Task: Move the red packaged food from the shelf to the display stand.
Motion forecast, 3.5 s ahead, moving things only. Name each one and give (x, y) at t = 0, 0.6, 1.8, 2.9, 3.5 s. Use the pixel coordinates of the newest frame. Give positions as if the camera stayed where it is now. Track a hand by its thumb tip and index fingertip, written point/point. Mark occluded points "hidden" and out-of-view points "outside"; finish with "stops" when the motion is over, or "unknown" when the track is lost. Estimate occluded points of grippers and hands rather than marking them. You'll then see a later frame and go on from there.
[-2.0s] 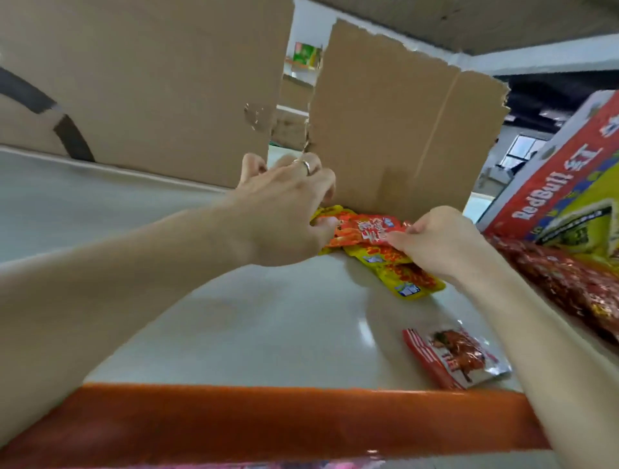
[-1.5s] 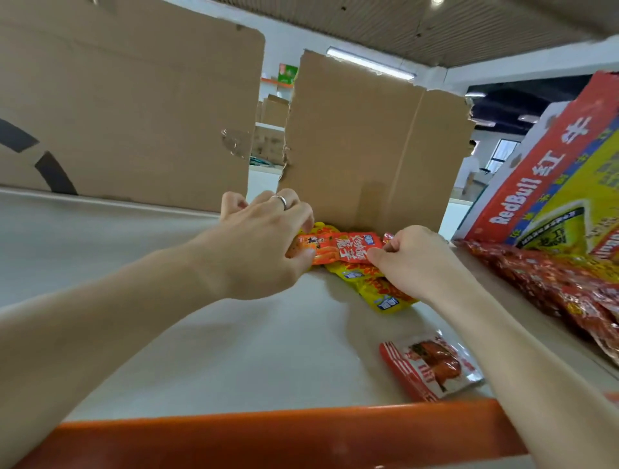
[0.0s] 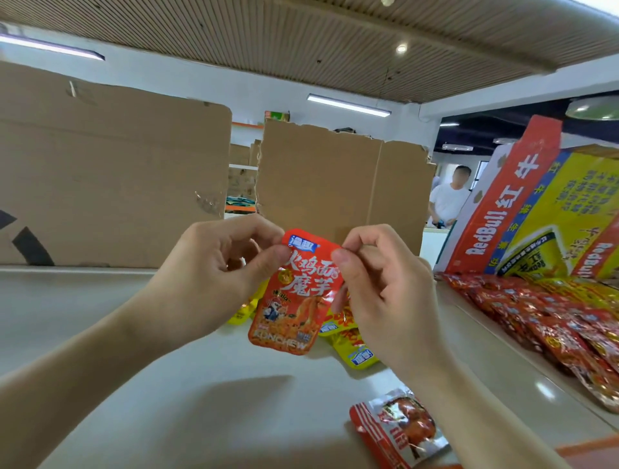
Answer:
red konjac snack packet: (295, 292) (286, 261) outside hidden outside
left hand: (304, 251)/(294, 255) (260, 211)/(264, 223) outside/(603, 389) unknown
right hand: (338, 247)/(345, 256) (314, 289)/(323, 317) outside unknown

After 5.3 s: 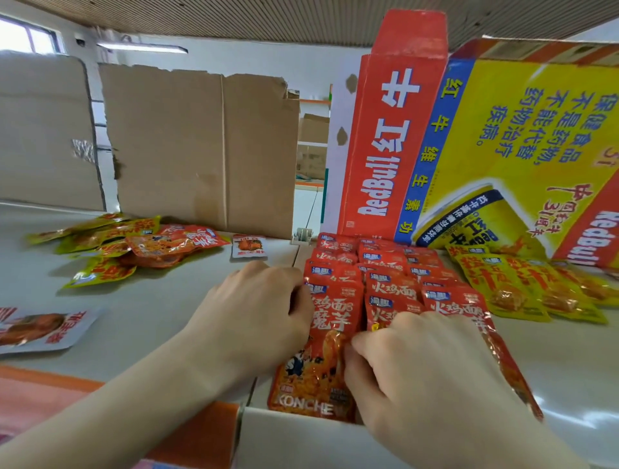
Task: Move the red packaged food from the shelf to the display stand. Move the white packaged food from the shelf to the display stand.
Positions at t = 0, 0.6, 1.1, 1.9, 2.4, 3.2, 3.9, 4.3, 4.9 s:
white snack packet with red stripes: (39, 329) (39, 329) (39, 329) (39, 329) (33, 326) (14, 241) (99, 266) (541, 413) hidden
left hand: (319, 277)/(292, 308) (323, 262)/(309, 265) (356, 336)/(326, 265) outside outside outside/(15, 290) (93, 191)/(84, 214) (490, 301)/(499, 346) unknown
right hand: (342, 343)/(384, 386) (378, 294)/(400, 326) (394, 336)/(391, 251) (26, 287)/(93, 270) (75, 315)/(107, 344) (10, 233)/(28, 257) (119, 324)/(104, 366) outside unknown

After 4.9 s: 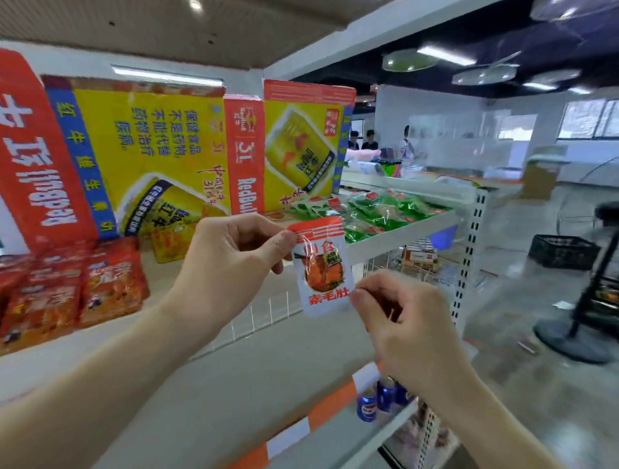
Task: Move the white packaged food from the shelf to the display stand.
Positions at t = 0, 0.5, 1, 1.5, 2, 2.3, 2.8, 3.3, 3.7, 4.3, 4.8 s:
white snack packet with red stripes: (322, 266) (313, 234) (287, 190) (282, 172) (269, 183) (267, 206) (276, 219) (277, 219) (276, 216) (282, 218) (282, 218)
left hand: (295, 232)/(295, 247) (293, 202)/(295, 213) (271, 159)/(272, 168) (267, 157)/(273, 167) (258, 173)/(260, 182) (255, 199)/(258, 201) (266, 209)/(268, 215) (264, 207)/(264, 215) (268, 202)/(274, 210) (288, 166)/(269, 165) (277, 186)/(251, 166)
right hand: (348, 293)/(348, 309) (331, 254)/(331, 271) (301, 204)/(305, 215) (299, 180)/(300, 192) (290, 185)/(289, 189) (290, 188)/(281, 191) (289, 213)/(284, 216) (286, 213)/(299, 210) (286, 204)/(289, 207) (298, 167)/(295, 152) (287, 186)/(272, 164)

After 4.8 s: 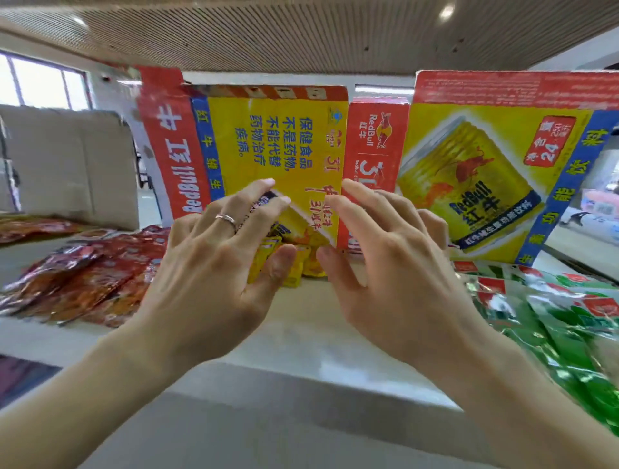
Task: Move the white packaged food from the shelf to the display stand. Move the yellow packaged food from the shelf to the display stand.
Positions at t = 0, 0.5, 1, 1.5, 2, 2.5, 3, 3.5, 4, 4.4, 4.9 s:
left hand: (294, 245)/(290, 199) outside outside outside outside outside outside outside outside outside outside
right hand: (322, 248)/(329, 202) outside/(22, 245) outside outside outside outside outside outside outside outside outside

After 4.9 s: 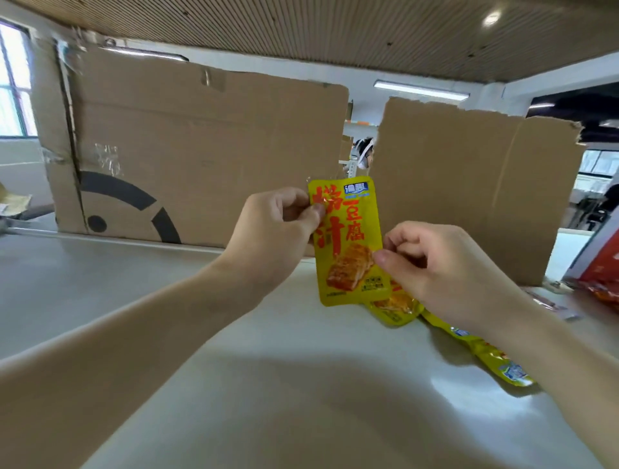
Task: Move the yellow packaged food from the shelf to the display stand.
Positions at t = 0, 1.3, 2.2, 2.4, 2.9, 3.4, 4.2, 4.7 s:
yellow tofu snack packet: (348, 241) outside hidden hidden hidden outside outside outside
left hand: (319, 207)/(329, 216) outside/(610, 287) unknown
right hand: (374, 253)/(389, 268) outside unknown

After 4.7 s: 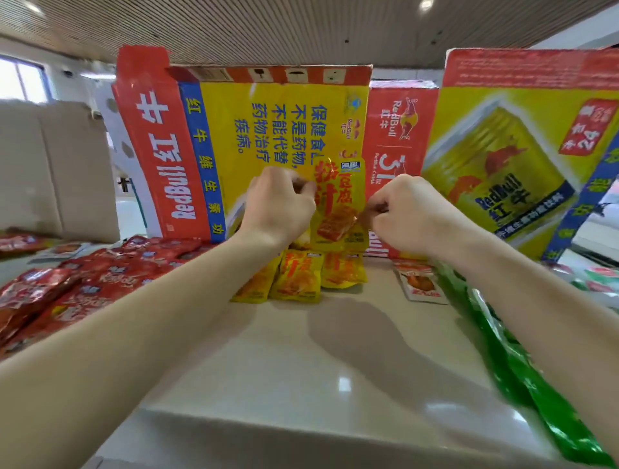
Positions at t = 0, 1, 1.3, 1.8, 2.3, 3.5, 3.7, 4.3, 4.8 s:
yellow tofu snack packet: (339, 206) (343, 281) (345, 281) (344, 280) (342, 280) (342, 280) (342, 280) hidden hidden
left hand: (311, 181)/(311, 198) (334, 258)/(340, 256) (341, 266)/(343, 258) (340, 264)/(343, 253) (350, 221)/(341, 190) outside outside outside outside
right hand: (376, 214)/(365, 229) (359, 280)/(374, 282) (357, 281)/(376, 280) (357, 269)/(375, 268) (350, 226)/(362, 188) outside outside outside outside

